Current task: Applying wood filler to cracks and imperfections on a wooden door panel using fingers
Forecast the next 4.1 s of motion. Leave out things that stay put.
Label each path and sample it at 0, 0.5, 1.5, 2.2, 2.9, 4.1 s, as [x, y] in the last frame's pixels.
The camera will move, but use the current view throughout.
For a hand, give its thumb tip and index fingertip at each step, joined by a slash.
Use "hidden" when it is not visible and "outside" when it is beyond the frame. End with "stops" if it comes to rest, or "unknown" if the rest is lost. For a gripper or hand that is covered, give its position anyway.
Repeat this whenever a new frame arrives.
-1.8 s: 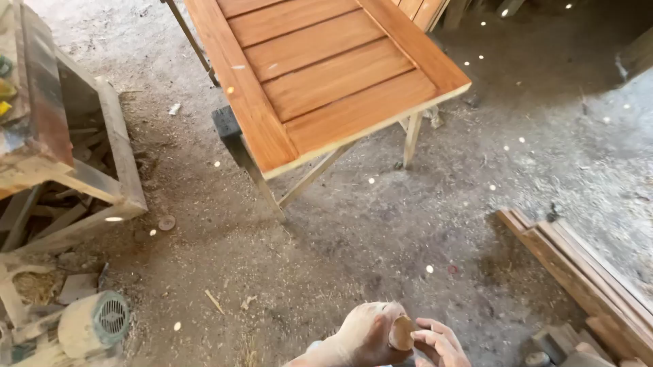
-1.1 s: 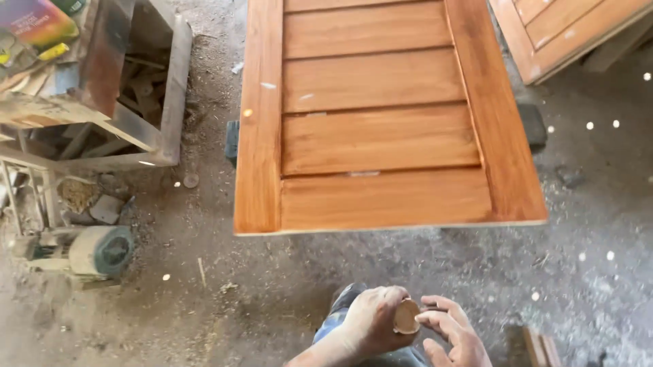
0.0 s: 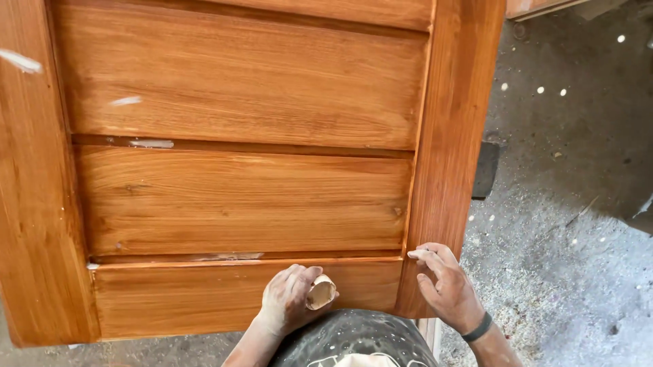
small cup of wood filler: [320, 294] [314, 277] [513, 321] [445, 291] [395, 279] [374, 293]
left hand: [331, 287]/[319, 270] [332, 269]/[306, 254] [522, 305]/[507, 300] [457, 283]/[436, 282] [395, 263]/[381, 282] [364, 283]/[363, 323]
right hand: [425, 279]/[412, 256] [411, 244]/[410, 215] [544, 339]/[525, 334] [535, 259]/[510, 255] [461, 192]/[441, 210] [407, 191]/[413, 214]

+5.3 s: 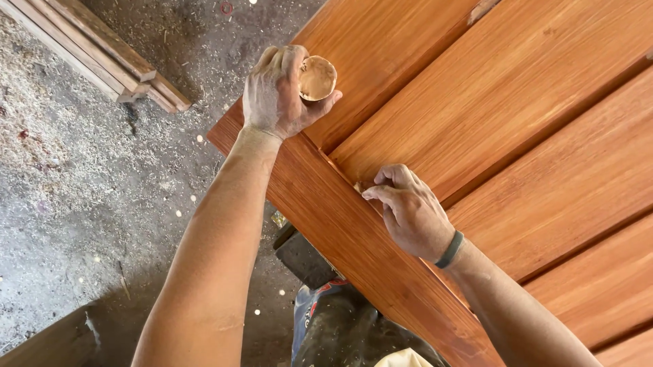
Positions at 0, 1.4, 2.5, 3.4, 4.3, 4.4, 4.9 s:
small cup of wood filler: [316, 79] [306, 78] [351, 118] [343, 115] stops
left hand: [341, 89]/[305, 59] [337, 90]/[297, 64] [380, 132]/[343, 103] [373, 127]/[336, 103] stops
right hand: [386, 202]/[369, 198] [496, 309]/[483, 287] [588, 310]/[596, 288] outside outside outside outside

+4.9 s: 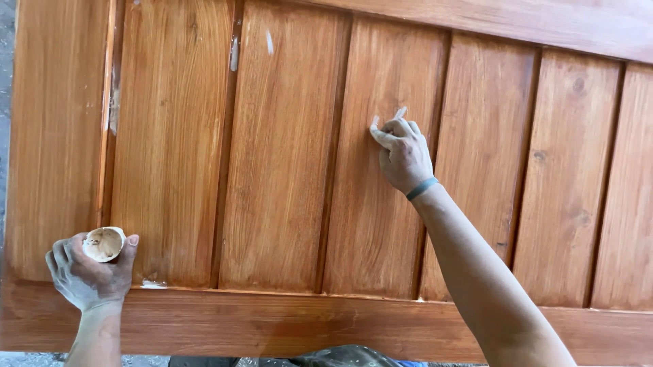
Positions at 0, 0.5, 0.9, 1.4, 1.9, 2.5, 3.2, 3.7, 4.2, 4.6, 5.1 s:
small cup of wood filler: [104, 244] [106, 241] [104, 244] [105, 243] [103, 242] [146, 271] outside [438, 331] [428, 311] [419, 306] [401, 301]
left hand: [139, 233]/[90, 239] [140, 231]/[91, 238] [139, 231]/[91, 238] [138, 234]/[92, 240] [138, 233]/[93, 242] [183, 262]/[154, 251] outside/[397, 365] [443, 326]/[436, 313] [429, 309]/[428, 290] [430, 308]/[421, 287] [408, 305]/[402, 282]
right hand: [391, 143]/[372, 129] [388, 135]/[373, 126] [396, 136]/[381, 126] [412, 114]/[400, 105] [414, 132]/[397, 133] [423, 324]/[411, 306] outside [462, 357]/[444, 347] [443, 338]/[421, 323] [431, 328]/[415, 309] [415, 330]/[394, 315]

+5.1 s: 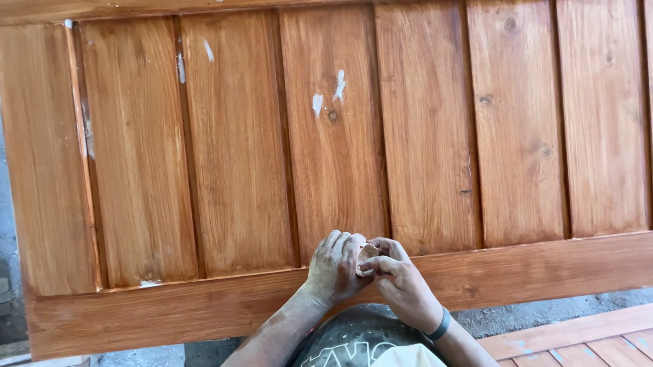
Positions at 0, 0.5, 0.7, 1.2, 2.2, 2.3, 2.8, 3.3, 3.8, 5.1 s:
small cup of wood filler: [366, 259] [362, 259] [340, 237] [234, 152] stops
left hand: [374, 262]/[364, 241] [365, 255]/[350, 233] [349, 235]/[331, 215] [255, 148]/[227, 141] stops
right hand: [382, 283]/[360, 272] [381, 280]/[365, 278] [396, 246]/[381, 233] [396, 147]/[381, 134] [400, 154]/[385, 147] [398, 150]/[382, 140] [401, 167]/[385, 159] [390, 174]/[382, 165] [368, 182]/[376, 159] [373, 214]/[380, 191]

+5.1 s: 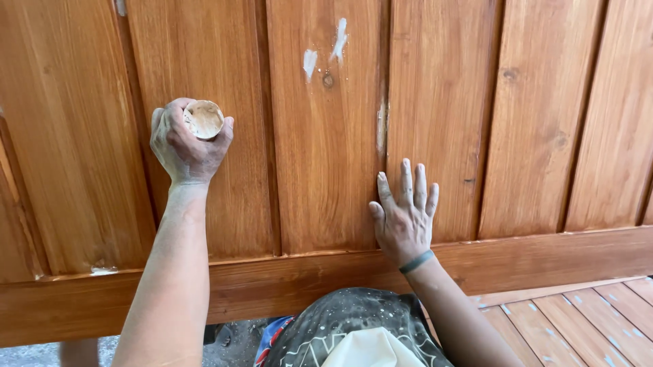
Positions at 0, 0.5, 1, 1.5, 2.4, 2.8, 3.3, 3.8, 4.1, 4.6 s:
small cup of wood filler: [203, 119] [202, 119] [250, 158] [349, 238] [242, 101] [243, 103] [242, 103] [245, 101] stops
left hand: [234, 117]/[193, 105] [235, 118]/[195, 102] [274, 155]/[252, 145] [359, 236]/[348, 219] [273, 106]/[241, 90] [264, 101]/[235, 89] [263, 98]/[234, 86] [266, 98]/[237, 87] [266, 97]/[236, 85] [262, 92]/[235, 84]
right hand: [371, 199]/[380, 172] [371, 108]/[380, 82] [386, 222]/[389, 201] [359, 272]/[347, 256] [414, 102]/[396, 71] [410, 51]/[390, 27] [407, 72]/[386, 67] [407, 53]/[390, 46] [412, 69]/[395, 65] [413, 33]/[394, 24]

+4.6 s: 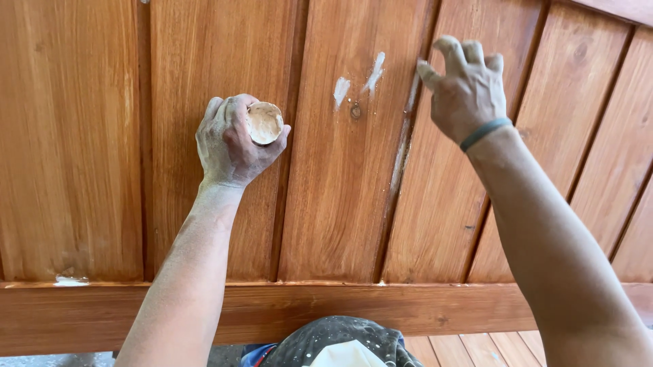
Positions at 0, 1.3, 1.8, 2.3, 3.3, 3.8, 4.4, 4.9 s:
left hand: [284, 121]/[257, 108] [289, 122]/[258, 111] [287, 119]/[256, 108] [286, 123]/[256, 111] [284, 126]/[254, 108] [282, 126]/[258, 110] [285, 122]/[254, 104] [287, 133]/[247, 108]
right hand: [440, 83]/[423, 69] [436, 120]/[420, 91] [412, 146]/[409, 121] [390, 166]/[406, 139] [402, 77]/[420, 50] [389, 158]/[407, 123] [393, 126]/[417, 87] [375, 232]/[388, 203]

